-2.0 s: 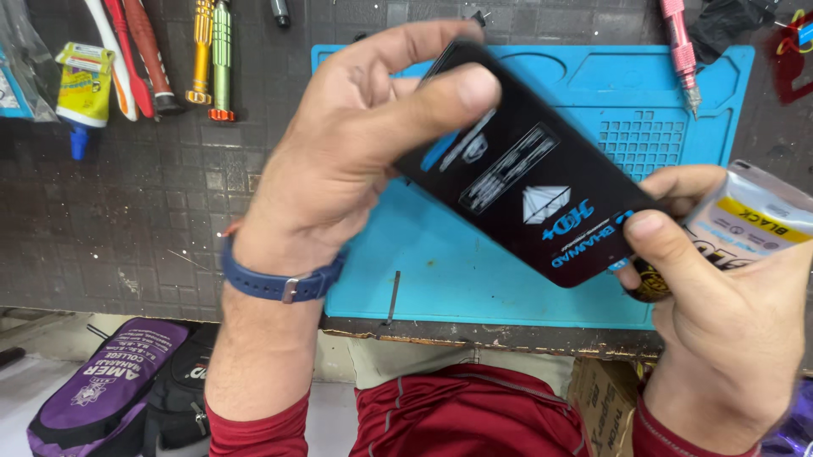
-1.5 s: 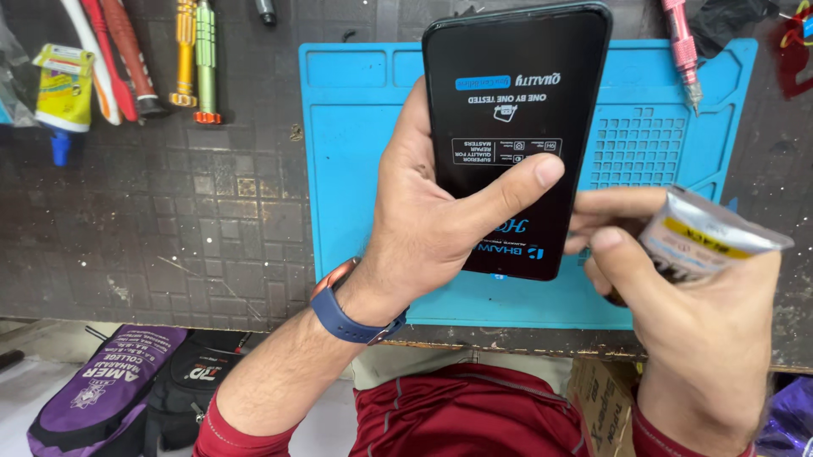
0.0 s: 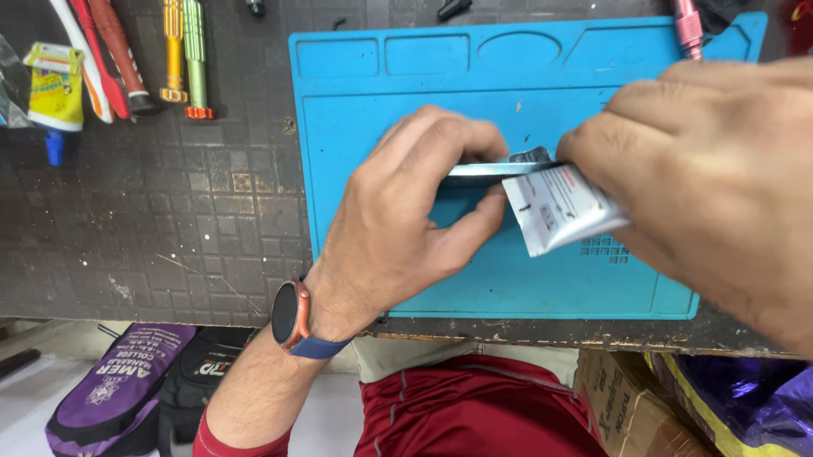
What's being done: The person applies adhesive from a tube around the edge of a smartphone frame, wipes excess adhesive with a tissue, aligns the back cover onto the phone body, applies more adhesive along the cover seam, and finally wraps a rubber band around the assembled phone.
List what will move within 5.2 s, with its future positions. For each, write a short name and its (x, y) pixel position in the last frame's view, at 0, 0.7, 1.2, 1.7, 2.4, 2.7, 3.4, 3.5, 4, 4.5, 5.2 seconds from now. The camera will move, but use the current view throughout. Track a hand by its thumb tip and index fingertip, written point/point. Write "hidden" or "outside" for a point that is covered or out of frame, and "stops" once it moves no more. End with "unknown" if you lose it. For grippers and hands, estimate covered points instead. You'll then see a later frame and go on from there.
smartphone body: (540, 169) (544, 162) (575, 181) (583, 181) (595, 181) (602, 181) (622, 174) (619, 174) (610, 173) stops
black and silver glue tube: (572, 207) (661, 233) (647, 226) (642, 235) (640, 240) (687, 276) (708, 337) (700, 335) (675, 330) (669, 327) (643, 327)
left hand: (501, 192)/(487, 148) (523, 188)/(528, 162) (534, 187)/(513, 147) (535, 191)/(526, 167) (527, 208)/(543, 198) (521, 219)/(506, 220) (539, 199)/(520, 205) (541, 191)/(522, 201) (536, 198)/(516, 204) (540, 188)/(516, 206) (542, 185)/(516, 203)
right hand: (620, 239)/(579, 157) (595, 220)/(651, 149) (602, 211)/(633, 169) (605, 220)/(636, 178) (614, 229)/(634, 177) (628, 238)/(671, 190) (725, 366)/(759, 310) (715, 362)/(751, 304) (652, 346)/(699, 288) (667, 331)/(717, 317) (634, 316)/(677, 302)

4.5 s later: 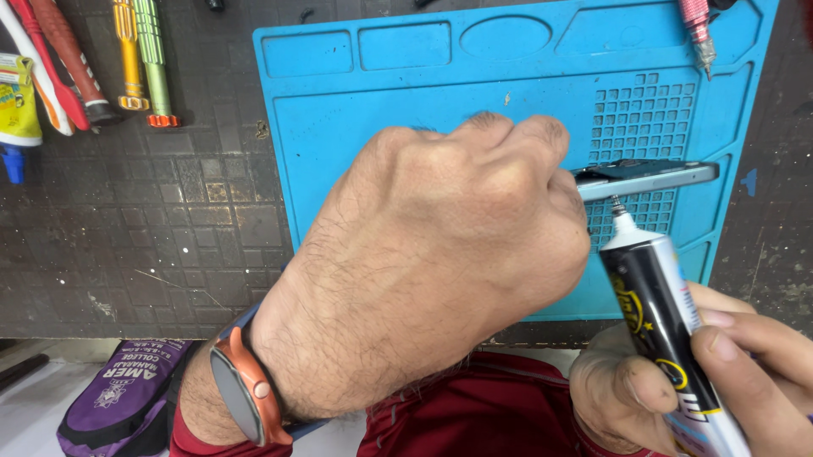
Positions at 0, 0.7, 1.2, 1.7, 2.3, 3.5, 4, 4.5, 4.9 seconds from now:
smartphone body: (597, 184) (592, 182) (598, 180) (658, 168) (768, 141) (516, 137) (506, 135) (454, 111) (454, 111)
black and silver glue tube: (667, 343) (639, 345) (643, 344) (709, 348) outside hidden hidden hidden hidden
left hand: (517, 198)/(490, 221) (520, 195)/(491, 217) (519, 196)/(495, 212) (575, 214)/(593, 174) (627, 206)/(676, 158) (491, 183)/(522, 166) (464, 189)/(501, 163) (593, 253)/(556, 184) (662, 88)/(694, 71)
right hand: (665, 349)/(720, 331) (628, 335)/(676, 315) (625, 367)/(673, 313) (709, 376)/(741, 299) (811, 304)/outside outside outside unknown

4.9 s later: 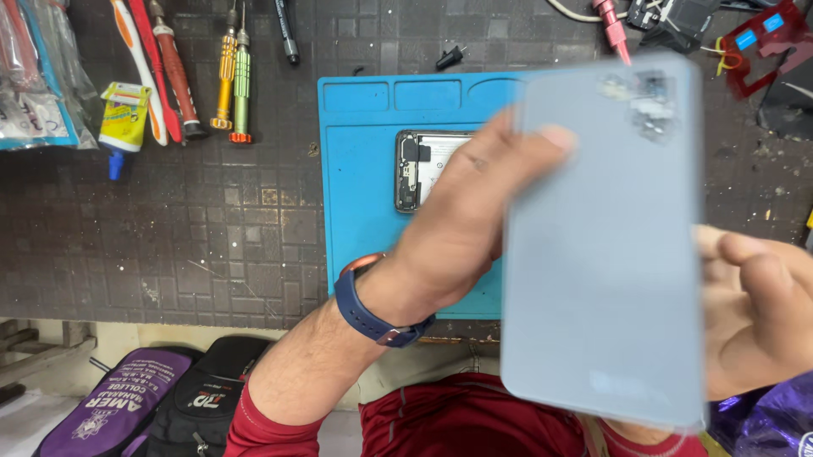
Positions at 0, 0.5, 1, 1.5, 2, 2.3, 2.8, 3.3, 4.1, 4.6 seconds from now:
black and silver glue tube: hidden (756, 282) (647, 249) (646, 255) (670, 267) (639, 304) (562, 344) (564, 370) (626, 364) (596, 363)
phone back cover: (605, 241) (477, 152) (520, 201) (527, 211) (529, 221) (529, 219) (533, 205) (531, 192) (448, 141) (432, 141)
left hand: (570, 133)/(608, 130) (392, 64)/(528, 71) (490, 107)/(581, 147) (514, 119)/(597, 171) (523, 135)/(600, 168) (522, 135)/(596, 160) (519, 124)/(595, 162) (480, 99)/(580, 122) (330, 102)/(462, 38) (313, 111)/(444, 39)
right hand: (730, 276)/(758, 231) outside/(791, 272) (746, 289)/(712, 230) (722, 300)/(714, 263) (749, 327)/(715, 291) (723, 360)/(701, 299) (613, 406)/(615, 356) (646, 429)/(639, 385) (679, 392)/(653, 355) (652, 363)/(573, 346)

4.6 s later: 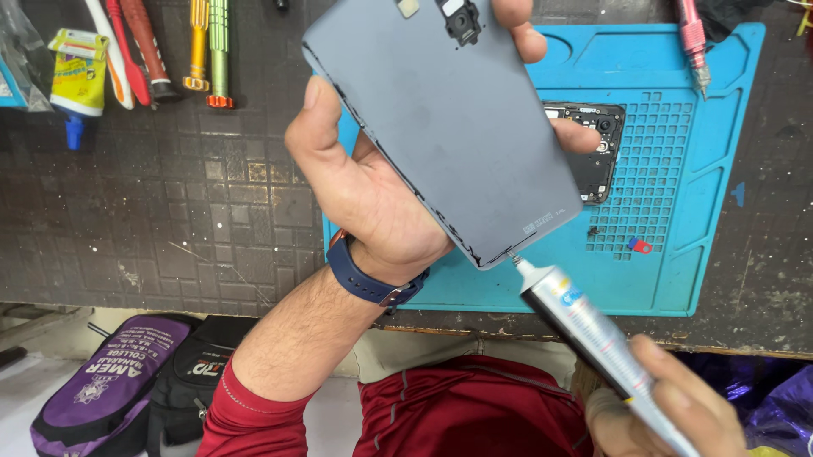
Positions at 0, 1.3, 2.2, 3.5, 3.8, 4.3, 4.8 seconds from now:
black and silver glue tube: (607, 355) (618, 362) (683, 334) outside (685, 307) (689, 286) (755, 270)
phone back cover: (447, 117) (519, 173) (523, 213) (572, 215) (571, 219) (573, 220) (575, 212)
left hand: (307, 78)/outside (504, 46)/(610, 116) (551, 103)/(621, 182) (547, 144)/(650, 145) (540, 173)/(642, 142) (549, 191)/(643, 130) (543, 196)/(634, 123)
right hand: (667, 358)/(584, 337) (658, 419)/(681, 372) (742, 374)/(686, 344) (774, 359)/(778, 324) (753, 378)/(809, 356) (770, 384)/(812, 340) outside

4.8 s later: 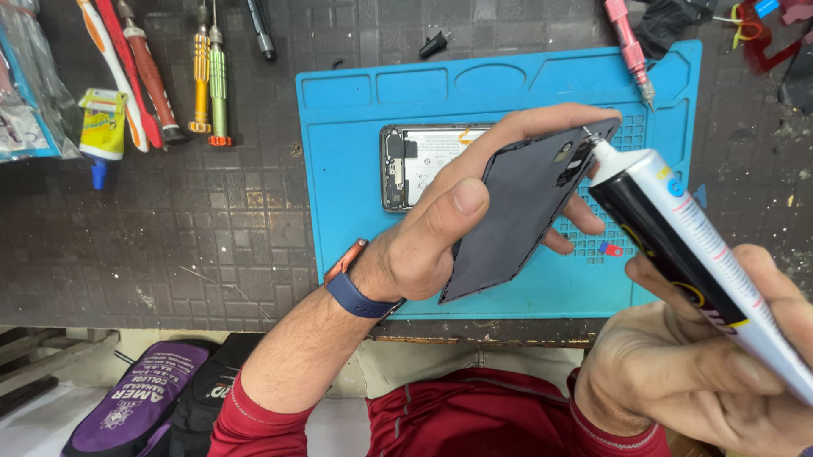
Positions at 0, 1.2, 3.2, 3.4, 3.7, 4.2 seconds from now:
black and silver glue tube: (705, 260) (673, 254) hidden (717, 238) (711, 212) (768, 199)
phone back cover: (518, 213) (519, 219) (465, 131) (518, 158) (498, 159) (494, 165)
left hand: (469, 198)/(575, 130) (475, 172)/(579, 149) (484, 217)/(466, 46) (517, 226)/(546, 96) (531, 218)/(573, 111) (523, 217)/(560, 119)
right hand: (776, 370)/(799, 302) (783, 359)/(774, 279) unknown

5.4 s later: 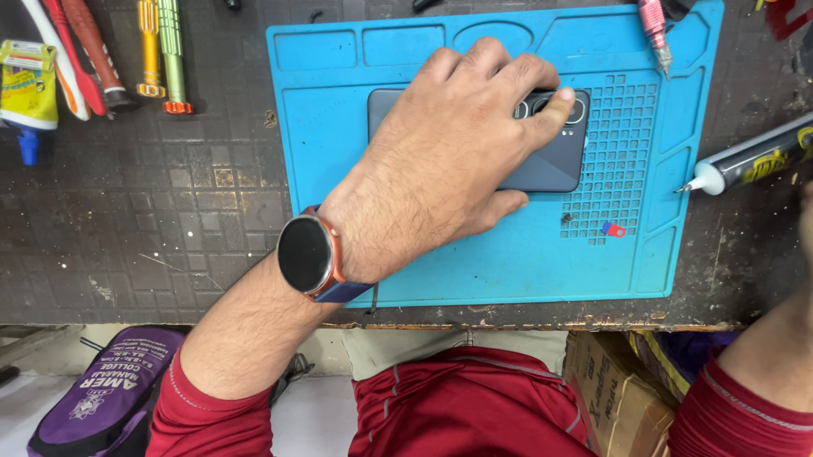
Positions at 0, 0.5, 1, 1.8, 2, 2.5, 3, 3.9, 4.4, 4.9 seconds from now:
smartphone body: hidden hidden (535, 141) (621, 163) (572, 145) (496, 152) (478, 115) (550, 97) (551, 125) (552, 124)
phone back cover: (489, 142) (496, 144) (529, 145) (618, 178) (572, 160) (490, 152) (474, 115) hidden hidden hidden
left hand: (509, 192)/(565, 97) (498, 203)/(529, 71) (502, 183)/(530, 72) (594, 202)/(588, 149) (519, 159)/(517, 115) (529, 170)/(523, 135) (495, 126)/(520, 50) (521, 101)/(506, 39) (534, 116)/(514, 74) (532, 126)/(508, 81)

